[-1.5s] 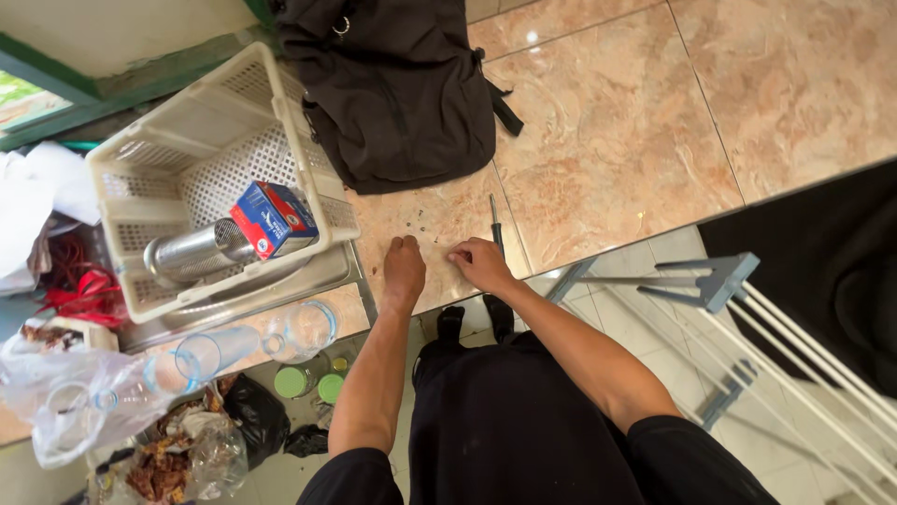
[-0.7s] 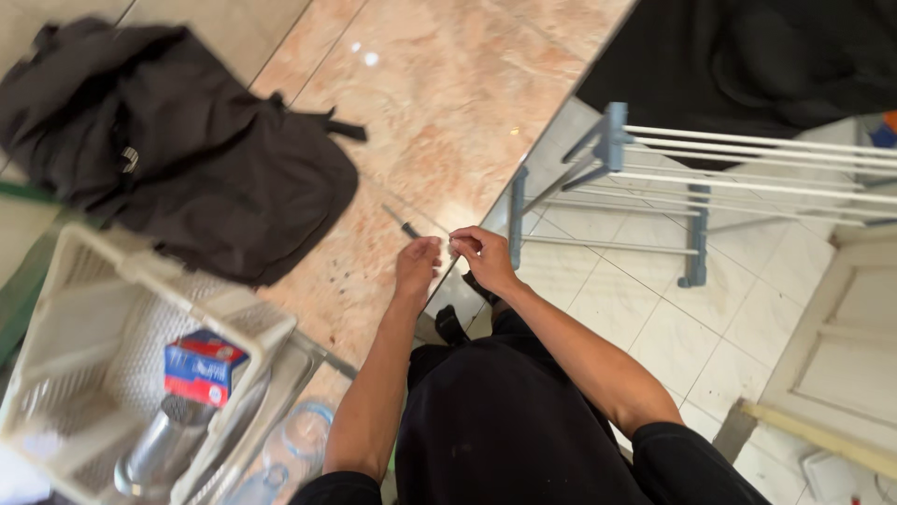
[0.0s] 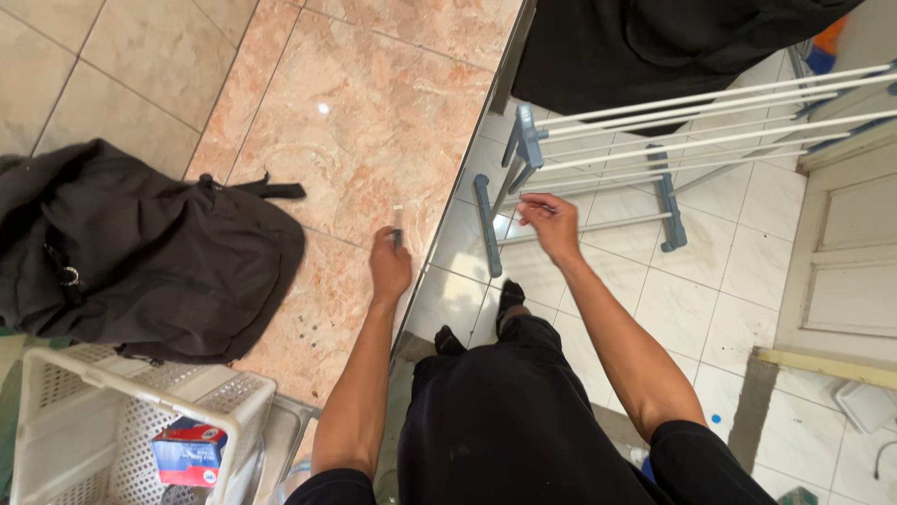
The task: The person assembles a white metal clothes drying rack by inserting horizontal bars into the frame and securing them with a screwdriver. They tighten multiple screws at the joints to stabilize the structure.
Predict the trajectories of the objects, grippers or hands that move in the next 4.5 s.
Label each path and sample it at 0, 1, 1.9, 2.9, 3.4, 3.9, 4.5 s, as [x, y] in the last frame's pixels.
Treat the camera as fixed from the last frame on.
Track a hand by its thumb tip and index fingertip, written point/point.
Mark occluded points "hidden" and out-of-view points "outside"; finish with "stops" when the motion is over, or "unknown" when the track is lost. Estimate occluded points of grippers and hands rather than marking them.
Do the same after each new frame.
black-handled screwdriver: [397, 233] [494, 186] [498, 185] [502, 187] stops
small metal screw: [530, 203] [562, 162] [566, 159] hidden hidden hidden hidden
left hand: [398, 247]/[392, 227] [516, 175]/[516, 168] [515, 172]/[516, 166] [507, 179]/[513, 170] [505, 171]/[512, 171] [518, 177]/[514, 165] [517, 168]/[509, 183]
right hand: [521, 210]/[523, 199] [568, 165]/[561, 159] [568, 161]/[561, 154] [566, 165]/[560, 159] stops

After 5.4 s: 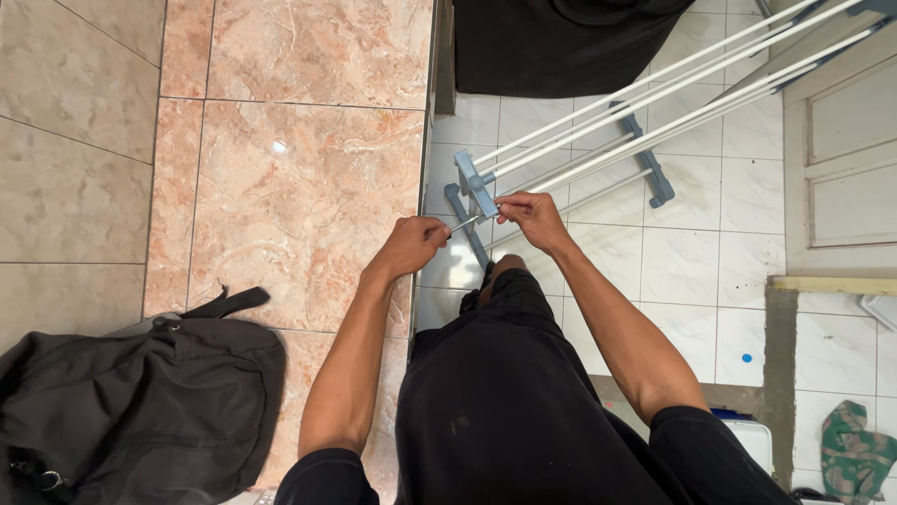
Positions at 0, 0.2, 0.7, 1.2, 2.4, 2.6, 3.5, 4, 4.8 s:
black-handled screwdriver: [448, 231] [447, 228] [448, 228] [447, 230] [457, 233] [459, 232] [455, 226] [456, 223] [466, 221]
left hand: [448, 229]/[445, 232] [452, 240]/[443, 224] [459, 239]/[450, 223] [458, 240]/[449, 226] [467, 238]/[456, 231] [458, 227]/[459, 240] [455, 232]/[459, 224] [458, 228]/[457, 226] [460, 230]/[468, 217]
right hand: [500, 206]/[494, 200] [500, 207]/[494, 200] [502, 206]/[496, 200] [502, 207]/[498, 203] [504, 203]/[501, 210] [505, 202]/[501, 208] [500, 203]/[498, 210] [501, 201]/[501, 212] [503, 198]/[508, 215]

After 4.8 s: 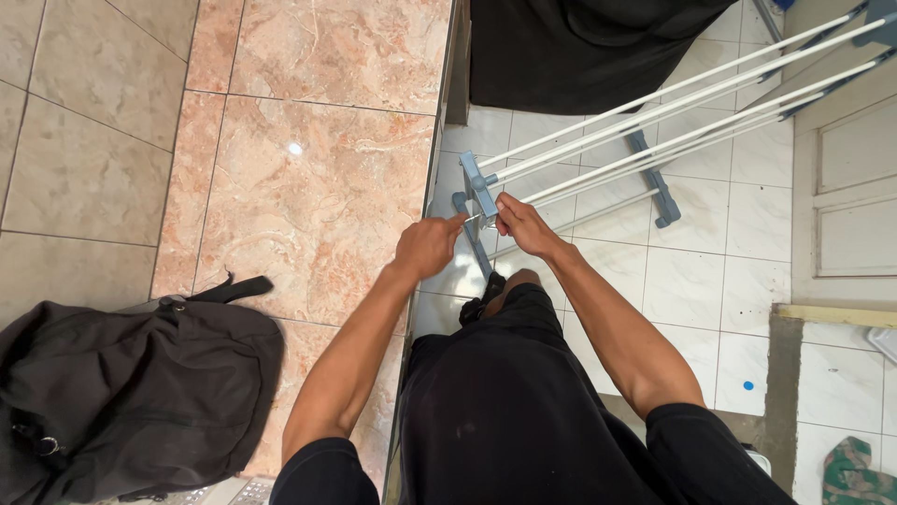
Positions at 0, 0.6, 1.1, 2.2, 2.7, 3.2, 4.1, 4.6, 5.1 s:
black-handled screwdriver: [461, 223] [460, 223] [460, 223] [438, 232] [461, 226] [454, 220] [454, 218] [437, 226] [453, 220]
left hand: [455, 231]/[464, 219] [456, 227]/[472, 226] [460, 225]/[472, 219] [456, 225]/[468, 232] [457, 231]/[463, 223] [459, 219]/[450, 232] [442, 231]/[451, 218] [453, 212]/[450, 234] [456, 219]/[452, 230]

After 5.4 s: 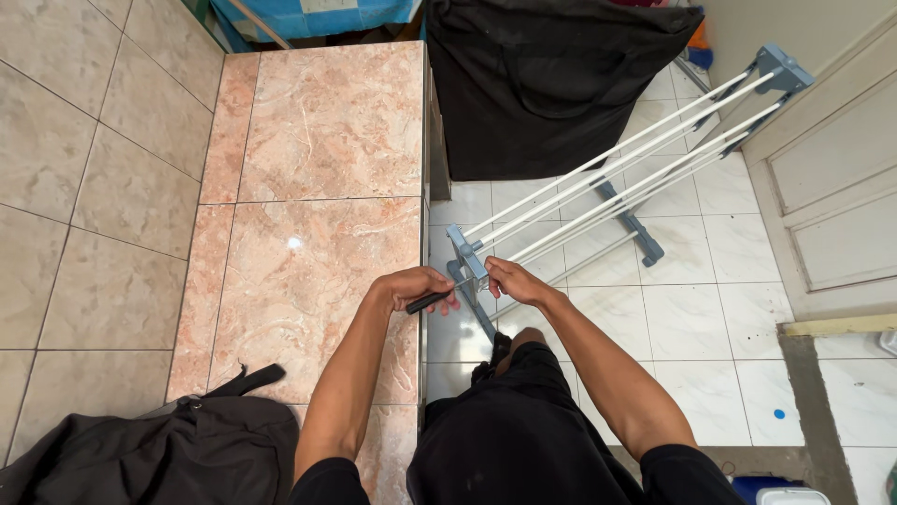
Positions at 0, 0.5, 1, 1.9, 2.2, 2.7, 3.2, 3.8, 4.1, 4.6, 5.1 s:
left hand: [452, 284]/[451, 303] [456, 299]/[454, 299] [444, 293]/[461, 295] [456, 284]/[457, 305] [456, 296]/[449, 295] [456, 278]/[462, 292] [456, 290]/[462, 289] [446, 301]/[451, 290] [442, 291]/[450, 293] [446, 295]/[444, 299] [453, 281]/[448, 301]

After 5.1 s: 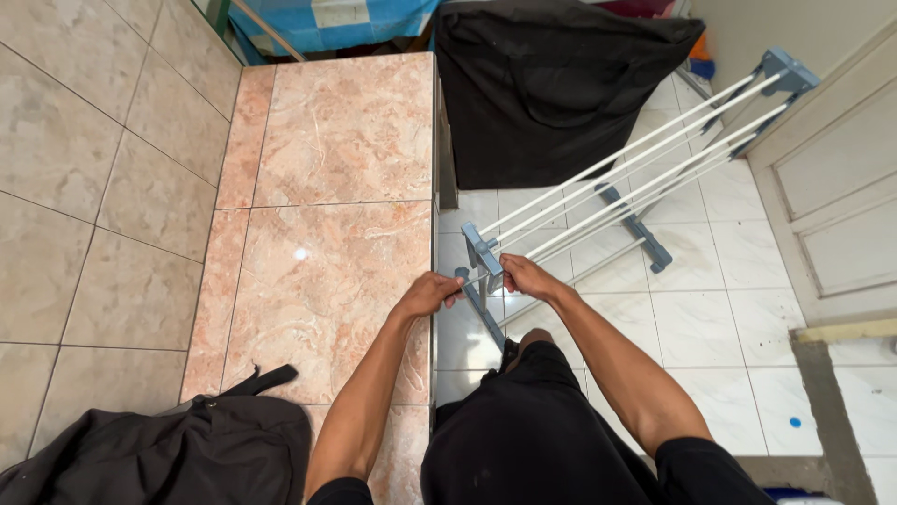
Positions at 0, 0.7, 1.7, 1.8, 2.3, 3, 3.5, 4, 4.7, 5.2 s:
left hand: [465, 278]/[460, 298] [468, 285]/[466, 299] [464, 291]/[462, 284] [469, 290]/[465, 283] [470, 286]/[467, 290] [470, 291]/[466, 292] [460, 282]/[475, 285] stops

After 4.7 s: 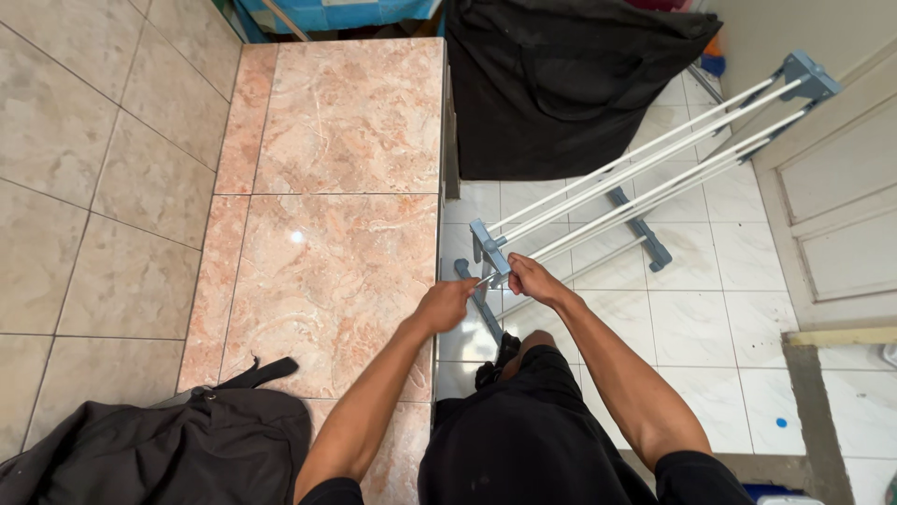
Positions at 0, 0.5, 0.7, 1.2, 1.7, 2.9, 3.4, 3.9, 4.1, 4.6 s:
black-handled screwdriver: [474, 285] [461, 296] [467, 289] [466, 283] [467, 289] [466, 291] [476, 280] [471, 287] [460, 300] [475, 380]
left hand: [469, 290]/[479, 282] [464, 289]/[481, 286] [467, 291]/[484, 284] [468, 290]/[474, 269] [474, 292]/[482, 286] [471, 275]/[478, 298] [473, 291]/[474, 272] [474, 294]/[468, 282] [466, 309]/[459, 285] [499, 386]/[470, 366]
right hand: [515, 261]/[512, 273] [515, 261]/[513, 275] [514, 261]/[514, 275] [515, 261]/[515, 275] [513, 259]/[512, 275] [512, 257]/[509, 274] [509, 257]/[511, 275] [505, 255]/[507, 266] [501, 269]/[504, 255] [461, 368]/[440, 360]

